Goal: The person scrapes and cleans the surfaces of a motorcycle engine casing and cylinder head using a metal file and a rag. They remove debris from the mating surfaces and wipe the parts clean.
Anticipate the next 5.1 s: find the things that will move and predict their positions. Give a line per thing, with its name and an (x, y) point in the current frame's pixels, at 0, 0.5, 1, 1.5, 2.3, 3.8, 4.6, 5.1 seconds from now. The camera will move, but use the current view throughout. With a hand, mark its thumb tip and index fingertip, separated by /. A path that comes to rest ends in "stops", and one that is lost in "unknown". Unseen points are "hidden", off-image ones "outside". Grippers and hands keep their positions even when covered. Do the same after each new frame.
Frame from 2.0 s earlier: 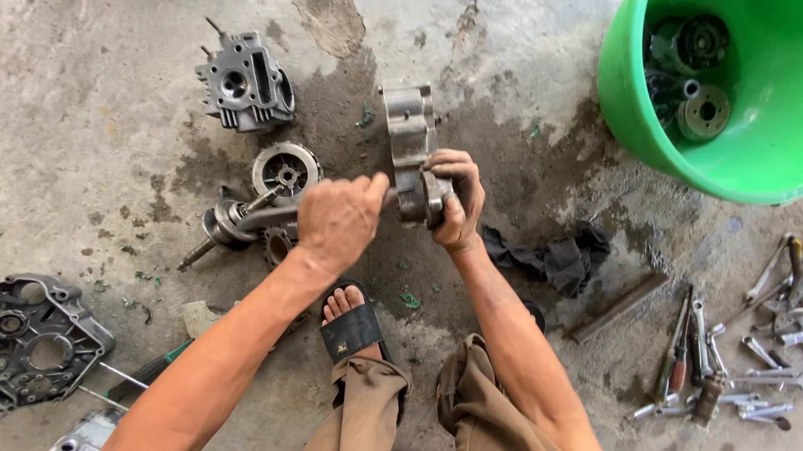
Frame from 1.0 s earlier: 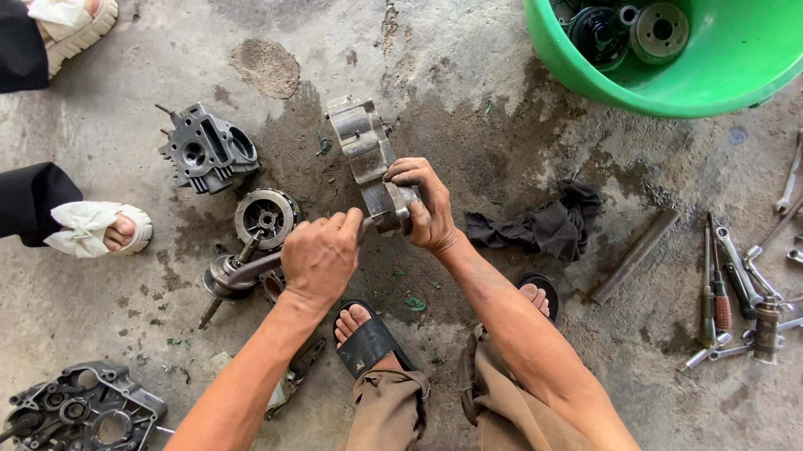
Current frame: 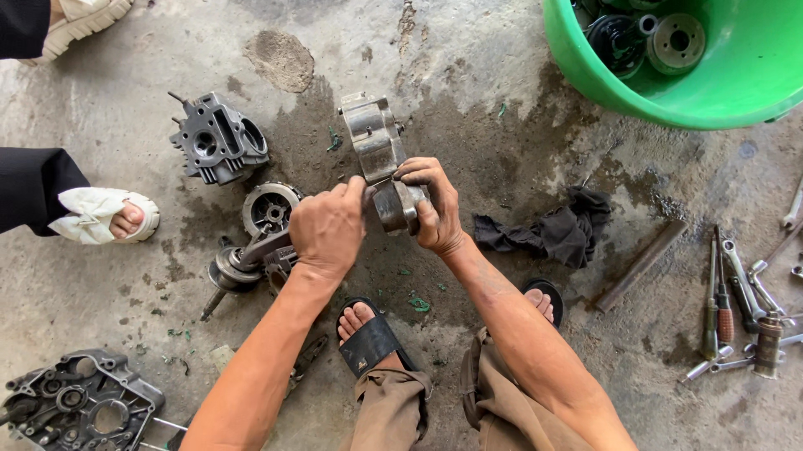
silver engine crankcase half: (381, 163) (380, 164) (376, 164) (372, 161) (434, 214) (464, 217) (466, 216) (460, 212)
long metal scraper blade: (314, 223) (310, 220) (295, 215) (287, 228) (320, 223) (362, 195) (383, 201) (385, 212)
left hand: (359, 202)/(355, 195) (355, 198)/(359, 194) (347, 197)/(350, 195) (332, 198)/(328, 194) (382, 228)/(375, 225) (419, 204)/(427, 203) (425, 204)/(427, 213) (416, 219)/(429, 220)
right hand: (425, 201)/(404, 183) (421, 202)/(402, 183) (423, 203)/(402, 184) (413, 191)/(391, 177) (402, 124)/(399, 160) (406, 150)/(417, 178) (417, 145)/(432, 172) (407, 154)/(427, 181)

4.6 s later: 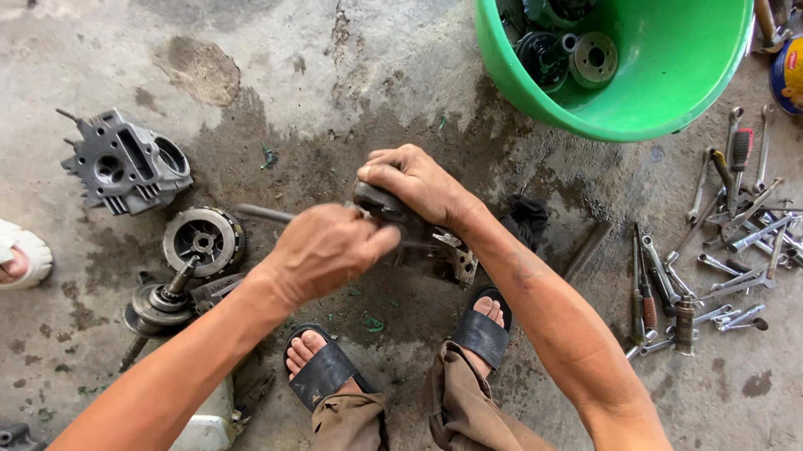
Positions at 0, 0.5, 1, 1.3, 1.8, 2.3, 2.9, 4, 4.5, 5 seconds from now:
silver engine crankcase half: (417, 242) (410, 240) (407, 242) (399, 235) (396, 236) (403, 245) (414, 245) (426, 246) stops
long metal scraper blade: (329, 229) (332, 241) (332, 244) (346, 281) (339, 270) (344, 266) (347, 252) (349, 246) (361, 264) (349, 253)
left hand: (374, 230)/(376, 239) (366, 246)/(379, 246) (362, 238)/(381, 237) (375, 284)/(384, 292) (370, 271)/(377, 276) (375, 269)/(380, 271) (384, 246)/(389, 251) (390, 243)/(392, 244) (396, 266)/(394, 268) (385, 252)/(387, 252)
right hand: (361, 170)/(379, 197) (351, 182)/(374, 208) (344, 183)/(371, 209) (357, 173)/(380, 197) (353, 179)/(379, 206) (359, 187)/(384, 215) (377, 195)/(381, 220) (402, 195)/(392, 217) stops

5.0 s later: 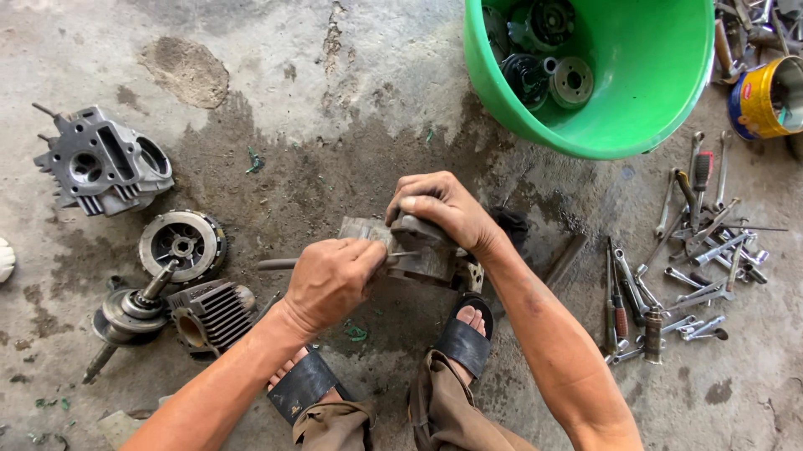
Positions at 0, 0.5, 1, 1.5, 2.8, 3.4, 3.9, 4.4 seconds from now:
silver engine crankcase half: (414, 252) (418, 251) (420, 250) (422, 250) (368, 205) (356, 180) (358, 182) (375, 186)
long metal scraper blade: (339, 259) (332, 260) (336, 256) (329, 257) (303, 233) (321, 299) (309, 258) (334, 273)
left hand: (375, 259)/(377, 259) (384, 258)/(393, 248) (387, 250)/(385, 249) (398, 253)/(395, 248) (326, 238)/(304, 220) (324, 303)/(339, 285) (328, 262)/(335, 256) (350, 278)/(350, 263)
right hand: (399, 204)/(388, 223) (408, 202)/(396, 221) (413, 197)/(398, 219) (404, 195)/(393, 217) (432, 285)/(425, 291) (378, 279)/(376, 260) (374, 272)/(380, 257) (404, 293)/(405, 281)

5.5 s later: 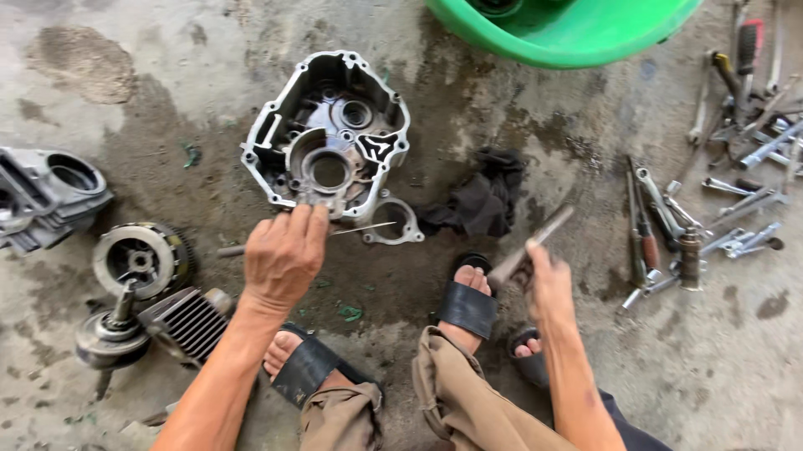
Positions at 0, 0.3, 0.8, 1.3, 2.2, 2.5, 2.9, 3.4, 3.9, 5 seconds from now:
silver engine crankcase half: (330, 140) (330, 140) (303, 167) (299, 141) (306, 153) (312, 154) (313, 157) (315, 164) (312, 156) (311, 153)
long metal scraper blade: (305, 238) (290, 244) (271, 253) (266, 250) (267, 252) (285, 256) (277, 253) (281, 250) (280, 245) (279, 243)
rusty metal pipe: (531, 246) (403, 271) (357, 233) stops
left hand: (319, 216)/(318, 207) (305, 227)/(298, 215) (285, 235)/(287, 228) (295, 248)/(275, 235) (280, 244)/(283, 247) (289, 257)/(292, 254) (285, 250)/(285, 249) (288, 250)/(291, 250) (284, 247)/(291, 249) (284, 245)/(287, 245)
right hand: (525, 243)/(521, 251) (380, 284)/(389, 277) (370, 294)/(368, 290) (345, 245)/(346, 217) (339, 230)/(339, 226) (343, 238)/(343, 229) (338, 248)/(340, 231) (346, 268)/(344, 237) (342, 262)/(345, 240) (343, 260)/(338, 231)

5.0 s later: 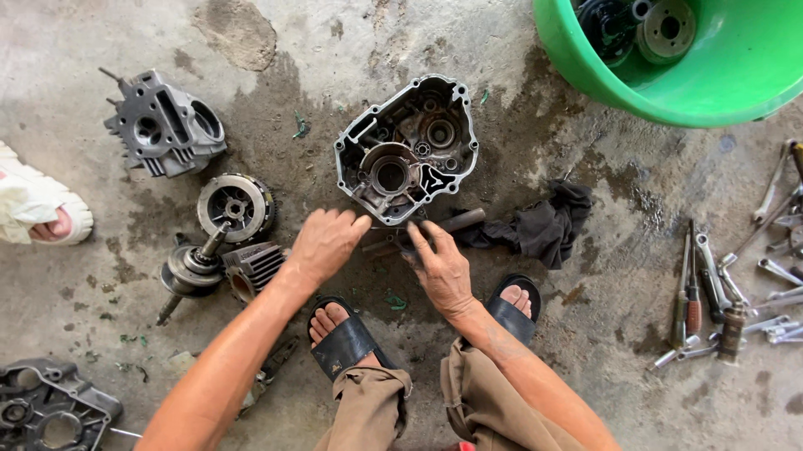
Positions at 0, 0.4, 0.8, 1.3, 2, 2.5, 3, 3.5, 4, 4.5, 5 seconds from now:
long metal scraper blade: (351, 225) (353, 224) (356, 243) (348, 259) (370, 278) (378, 274) (391, 273) (387, 286) (394, 285) (396, 284) (373, 298)
left hand: (355, 229)/(357, 230) (356, 230)/(364, 227) (358, 250)/(366, 244) (357, 256)/(360, 255) (373, 295)/(375, 278) (388, 271)/(386, 257) (396, 271)/(379, 236) (388, 287)/(379, 255) (395, 289)/(384, 256) (397, 284)/(384, 260) (374, 293)/(376, 271)
right hand: (406, 254)/(411, 227) (407, 253)/(412, 229) (407, 256)/(413, 227) (407, 256)/(426, 210) (415, 265)/(443, 219) (403, 258)/(407, 251) (405, 253)/(408, 238) (400, 262)/(405, 240) (401, 263)/(403, 244) (401, 260)/(397, 241) (404, 265)/(410, 244)

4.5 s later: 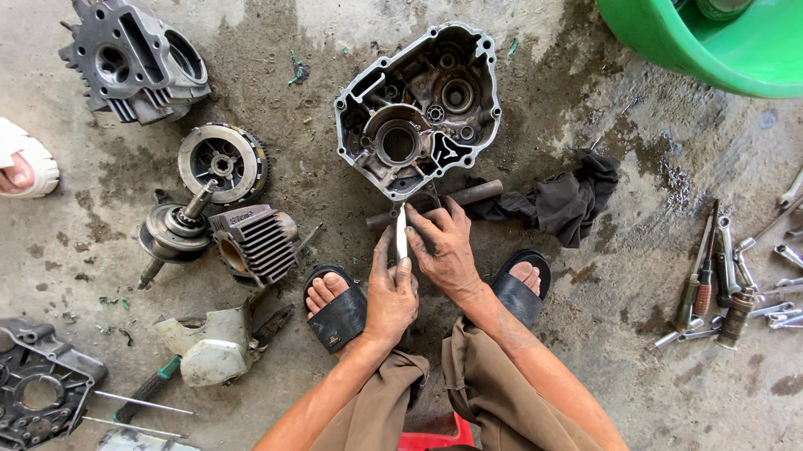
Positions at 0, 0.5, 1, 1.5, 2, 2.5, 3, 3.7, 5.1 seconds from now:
silver engine crankcase half: (415, 115) (418, 114) (418, 117) (422, 115) (421, 114) (422, 115) (426, 117) (429, 116) (433, 111)
long metal scraper blade: (401, 257) (377, 273) (317, 222) (340, 223) (349, 229) (377, 240) (396, 248) (381, 243) (408, 251)
left hand: (403, 257)/(389, 231) (379, 268)/(381, 243) (344, 221)/(353, 199) (355, 223)/(361, 211) (365, 223)/(371, 208) (400, 217)/(424, 200) (415, 228)/(422, 213) (391, 237)/(411, 208) (407, 258)/(435, 210)
right hand: (409, 232)/(405, 210) (411, 237)/(420, 215) (414, 231)/(423, 216) (448, 220)/(451, 205) (439, 224)/(448, 206) (438, 226)/(448, 208) (439, 226)/(448, 207) (438, 226)/(450, 207) (482, 219)/(472, 215)

